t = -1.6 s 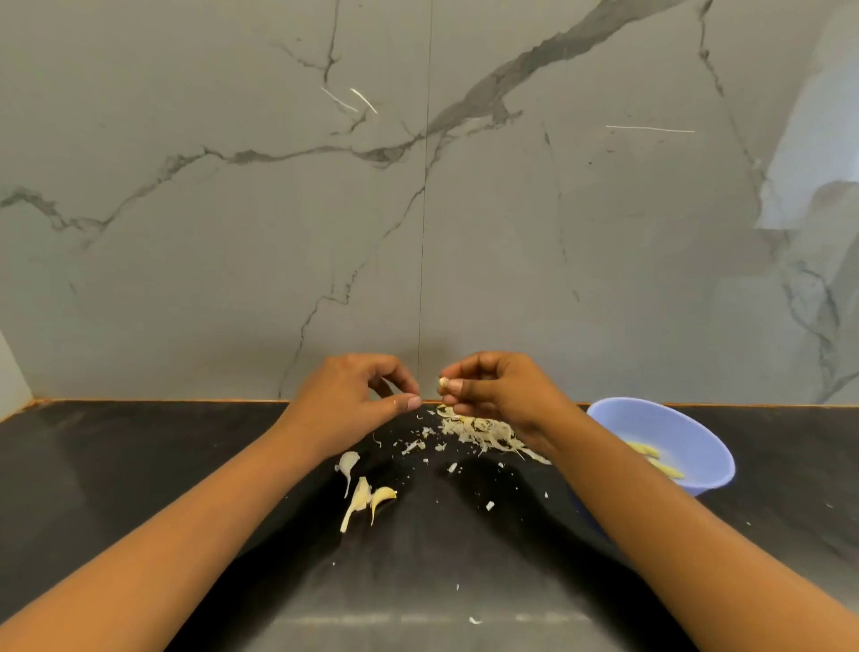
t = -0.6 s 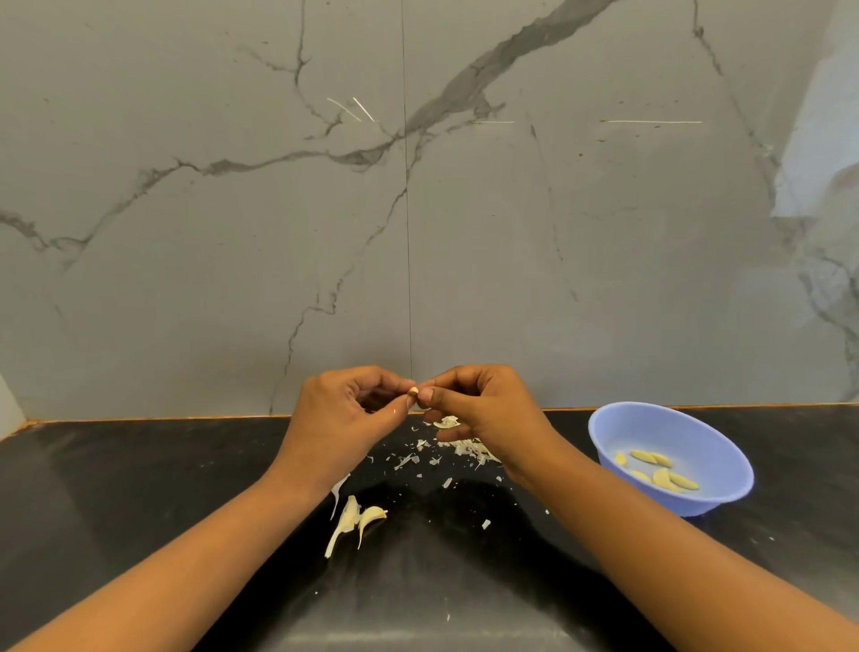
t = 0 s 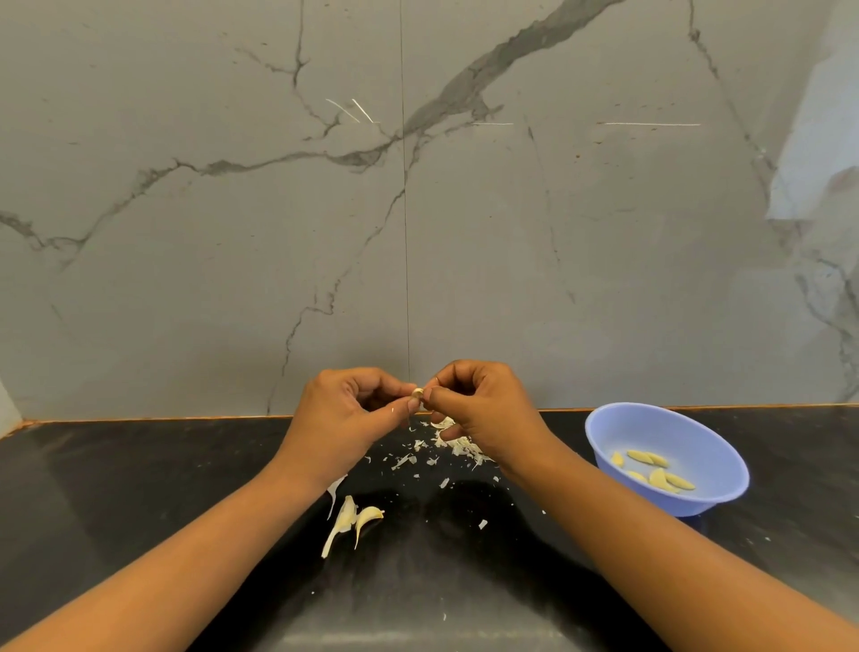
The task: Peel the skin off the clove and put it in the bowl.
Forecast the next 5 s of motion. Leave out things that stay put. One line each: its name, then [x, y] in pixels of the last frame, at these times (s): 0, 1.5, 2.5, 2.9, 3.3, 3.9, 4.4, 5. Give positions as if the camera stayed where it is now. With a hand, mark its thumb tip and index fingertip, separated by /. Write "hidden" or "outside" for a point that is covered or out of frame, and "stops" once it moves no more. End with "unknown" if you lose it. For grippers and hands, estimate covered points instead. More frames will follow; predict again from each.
small garlic clove: [419, 393] [413, 395] [427, 403] [420, 400] [423, 405] [428, 408] [419, 396] [426, 408]
left hand: [417, 406]/[420, 393] [407, 399]/[417, 396] [430, 410]/[433, 397] [416, 405]/[420, 392] [425, 410]/[428, 396] [438, 415]/[428, 396] [416, 399]/[416, 392] [421, 406]/[421, 397]
right hand: [421, 390]/[423, 398] [417, 398]/[416, 387] [440, 394]/[438, 407] [427, 390]/[428, 397] [428, 397]/[430, 408] [435, 406]/[431, 418] [421, 382]/[421, 413] [426, 409]/[429, 423]

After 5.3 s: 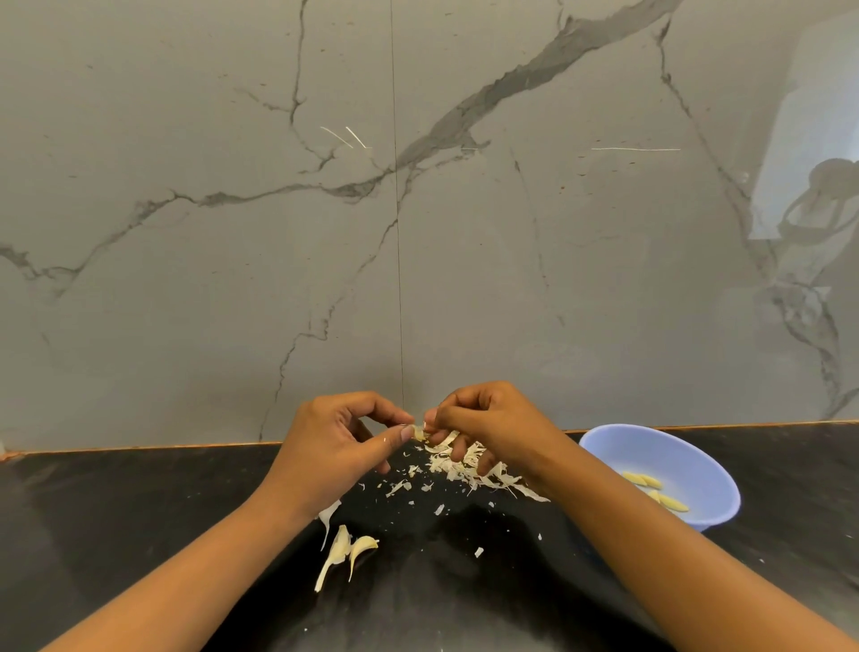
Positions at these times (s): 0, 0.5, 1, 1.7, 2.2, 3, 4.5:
small garlic clove: [417, 433] [422, 438] [419, 430] [414, 420] [419, 435] [403, 405] [408, 404]
left hand: [412, 431]/[410, 426] [419, 443]/[418, 437] [413, 431]/[407, 427] [401, 418]/[404, 421] [410, 427]/[408, 428] [390, 404]/[395, 405] [394, 402]/[397, 405]
right hand: [426, 413]/[423, 428] [418, 436]/[423, 444] [436, 429]/[429, 441] [416, 424]/[423, 412] [419, 439]/[430, 433] [432, 420]/[428, 418] [429, 429]/[421, 424]

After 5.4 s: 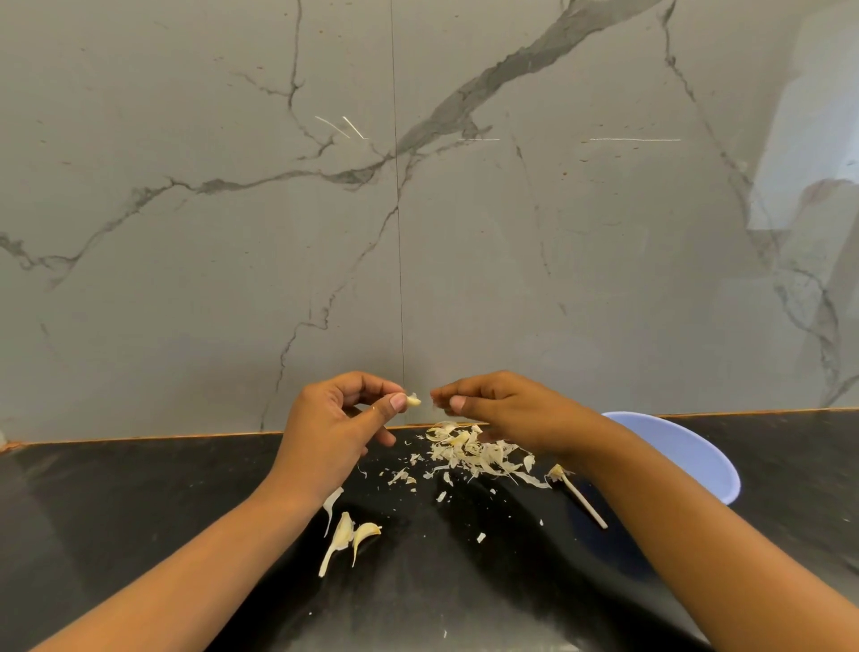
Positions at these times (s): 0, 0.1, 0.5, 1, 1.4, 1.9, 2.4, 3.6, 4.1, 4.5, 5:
small garlic clove: [412, 401] [414, 402] [415, 403] [418, 413] [424, 417] [415, 403] [411, 406] [413, 408] [443, 381] [439, 384] [432, 395]
left hand: [401, 398]/[401, 394] [401, 399]/[401, 396] [403, 399]/[403, 398] [415, 411]/[413, 408] [415, 411]/[417, 409] [401, 399]/[403, 399] [404, 398]/[403, 403] [400, 393]/[411, 419] [401, 411]/[423, 405] [397, 401]/[407, 363] [416, 407]/[415, 421]
right hand: [449, 402]/[426, 393] [455, 402]/[437, 394] [450, 406]/[445, 391] [414, 413]/[423, 414] [431, 412]/[427, 424] [443, 399]/[464, 401] [414, 406]/[415, 406] [413, 411]/[420, 407] [446, 385]/[447, 383] [445, 384]/[433, 389] [438, 391]/[426, 403]

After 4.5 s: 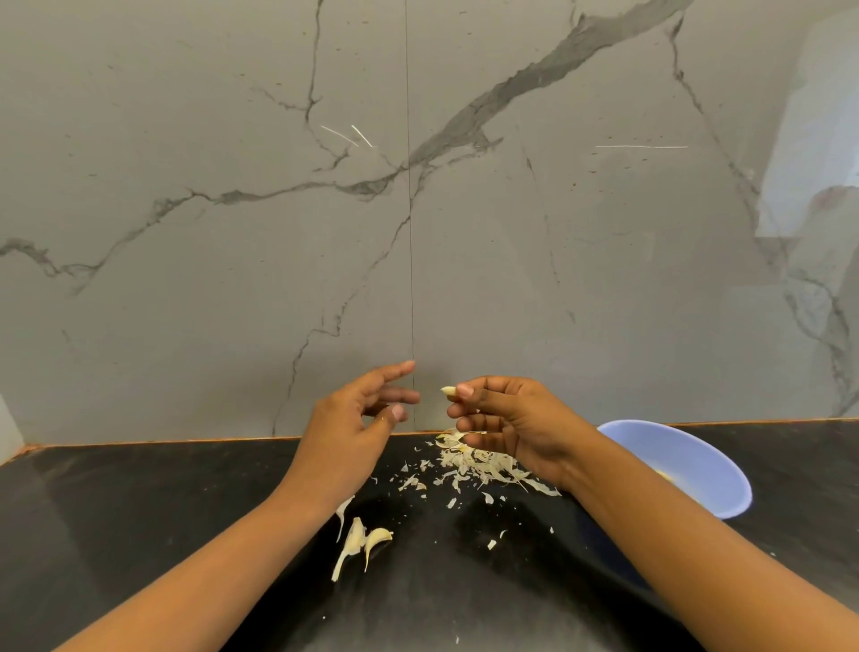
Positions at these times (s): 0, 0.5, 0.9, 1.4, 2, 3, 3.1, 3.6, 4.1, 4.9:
small garlic clove: [450, 391] [443, 402] [436, 411] [414, 402] [418, 406] [422, 412] [422, 413] [421, 412] [423, 414] hidden
left hand: [408, 408]/[418, 370] [427, 413]/[425, 428] [434, 422]/[441, 403] [405, 404]/[418, 399] [407, 406]/[418, 412] [411, 410]/[421, 417] [413, 410]/[421, 418] [411, 409]/[422, 419] [411, 409]/[422, 423] [396, 431]/[426, 412]
right hand: [456, 391]/[443, 395] [449, 398]/[436, 410] [439, 408]/[427, 420] [463, 413]/[446, 404] [459, 383]/[470, 403] [469, 421]/[452, 410] [466, 412]/[456, 405] [482, 416]/[442, 381] [454, 413]/[439, 388] [672, 421]/[645, 429]

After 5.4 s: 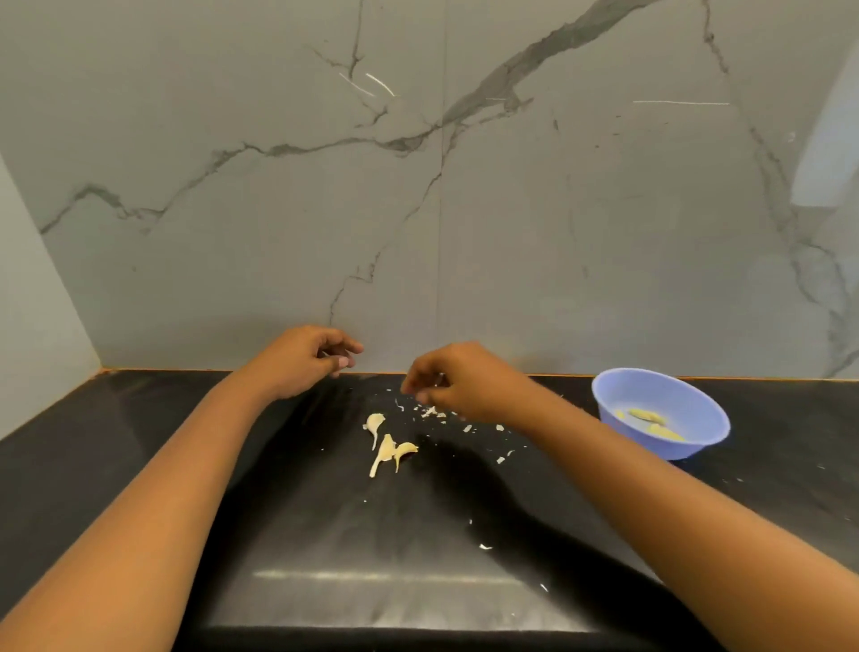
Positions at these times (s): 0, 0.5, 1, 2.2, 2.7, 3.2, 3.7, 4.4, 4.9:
garlic clove with long thin tip: [374, 423] [392, 393] [448, 364] hidden hidden hidden [460, 342] [450, 347] [452, 346]
left hand: [344, 360]/[360, 352] [368, 354]/[375, 353] [444, 376]/[443, 368] [406, 361]/[411, 357] [406, 357]/[416, 354] [410, 361]/[419, 357] [449, 360]/[452, 342] [451, 356]/[454, 336] [453, 356]/[455, 336]
right hand: [421, 394]/[404, 390] [391, 394]/[391, 386] [450, 371]/[450, 356] [456, 391]/[456, 382] [454, 420]/[452, 421] [449, 432]/[447, 431] [466, 346]/[451, 338] [455, 347]/[451, 349] [453, 342]/[451, 351]

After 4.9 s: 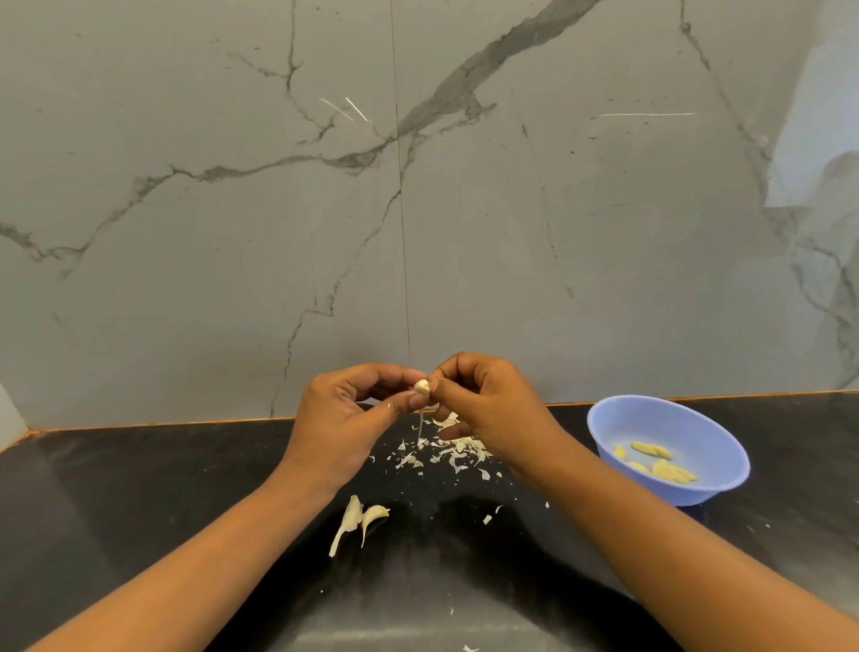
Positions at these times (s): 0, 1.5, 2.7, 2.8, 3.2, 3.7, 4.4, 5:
left hand: [424, 400]/[426, 375] [417, 391]/[429, 382] [417, 398]/[425, 382] [421, 405]/[426, 385] [422, 402]/[425, 394] [418, 395]/[425, 381] stops
right hand: [426, 380]/[424, 391] [440, 384]/[436, 382] [420, 400]/[432, 384] [421, 406]/[432, 389] [423, 405]/[431, 393] [430, 395]/[424, 381] [435, 387]/[425, 375] [435, 386]/[431, 384]

